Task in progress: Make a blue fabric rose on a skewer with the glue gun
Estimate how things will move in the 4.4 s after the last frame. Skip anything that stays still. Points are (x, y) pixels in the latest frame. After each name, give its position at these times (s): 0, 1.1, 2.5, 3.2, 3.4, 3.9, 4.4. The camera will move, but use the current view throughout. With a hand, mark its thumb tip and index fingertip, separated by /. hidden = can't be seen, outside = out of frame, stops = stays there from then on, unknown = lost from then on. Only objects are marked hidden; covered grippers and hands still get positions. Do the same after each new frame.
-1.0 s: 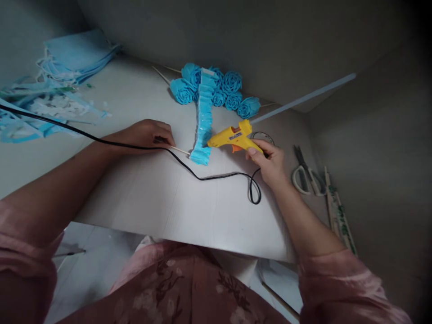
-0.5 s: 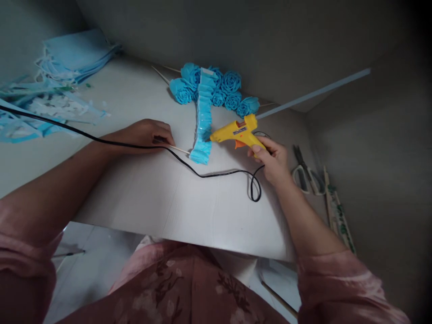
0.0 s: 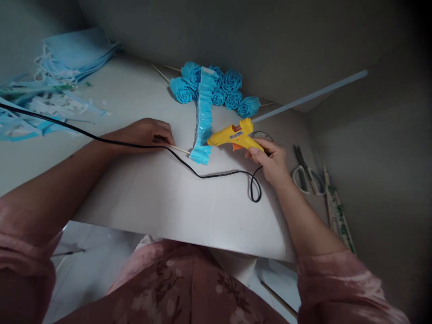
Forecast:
yellow hot glue gun: (237, 136) (239, 137) (235, 137) (245, 131) (240, 134) stops
right hand: (247, 147)/(243, 143) (248, 147)/(248, 142) (245, 147)/(245, 143) (255, 141)/(252, 140) (251, 144)/(249, 142) (247, 146)/(246, 143) (249, 146)/(246, 143)

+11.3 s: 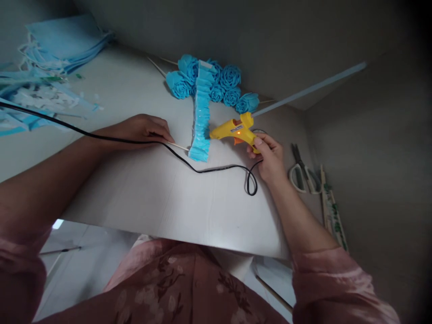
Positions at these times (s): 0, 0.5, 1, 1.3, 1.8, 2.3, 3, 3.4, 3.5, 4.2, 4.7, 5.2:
yellow hot glue gun: (238, 129) (242, 127) (239, 127) (234, 128) (233, 127) (232, 128) (238, 120) (230, 123) (238, 120) (228, 124) (230, 123) (230, 118)
right hand: (253, 137)/(248, 139) (256, 136)/(250, 139) (254, 136)/(247, 137) (250, 136)/(245, 137) (248, 136)/(244, 138) (248, 136)/(242, 138) (253, 134)/(246, 133) (246, 134)/(240, 134) (252, 132)/(246, 133) (247, 135)/(240, 134) (247, 135)/(240, 135) (246, 131)/(239, 131)

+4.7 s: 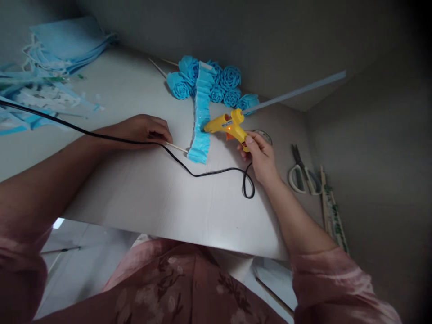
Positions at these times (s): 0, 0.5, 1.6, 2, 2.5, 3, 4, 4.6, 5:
yellow hot glue gun: (229, 123) (230, 119) (247, 99) (236, 115) (234, 117) (230, 119) (233, 112) (228, 115) (228, 115)
right hand: (247, 135)/(240, 135) (246, 131)/(239, 131) (263, 108)/(258, 124) (248, 126)/(244, 129) (246, 129)/(241, 129) (244, 129)/(240, 128) (245, 127)/(238, 124) (243, 127)/(235, 126) (242, 127)/(234, 128)

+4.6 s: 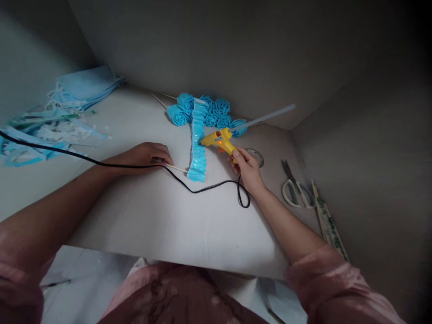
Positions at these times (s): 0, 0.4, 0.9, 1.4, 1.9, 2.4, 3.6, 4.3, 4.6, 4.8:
yellow hot glue gun: (221, 139) (221, 139) (221, 139) (227, 136) (220, 139) (222, 138) (236, 129) (244, 128) (240, 127) (237, 127)
right hand: (234, 149)/(228, 148) (233, 149)/(227, 149) (233, 150)/(227, 149) (239, 148)/(234, 146) (233, 151)/(227, 147) (234, 150)/(229, 147) (245, 144)/(241, 150) (245, 145)/(242, 148) (242, 146)/(239, 147) (239, 148)/(238, 146)

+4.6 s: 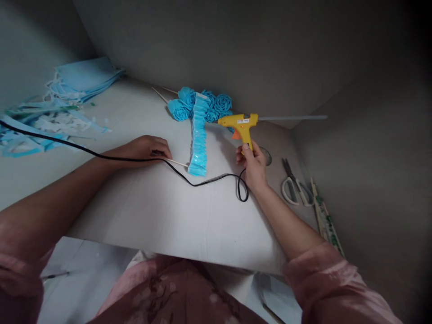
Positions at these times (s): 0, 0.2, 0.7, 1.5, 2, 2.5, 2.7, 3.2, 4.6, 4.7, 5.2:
yellow hot glue gun: (242, 123) (239, 123) (238, 123) (235, 125) (228, 130) (233, 151) (237, 150) (232, 152) (232, 154) (230, 155) (229, 157)
right hand: (243, 143)/(240, 143) (240, 144)/(239, 142) (239, 144)/(237, 140) (239, 144)/(237, 144) (243, 140)/(240, 150) (248, 160)/(240, 159) (250, 161)/(241, 160) (247, 163)/(238, 160) (246, 162)/(238, 160) (246, 164)/(237, 162) (244, 165)/(234, 164)

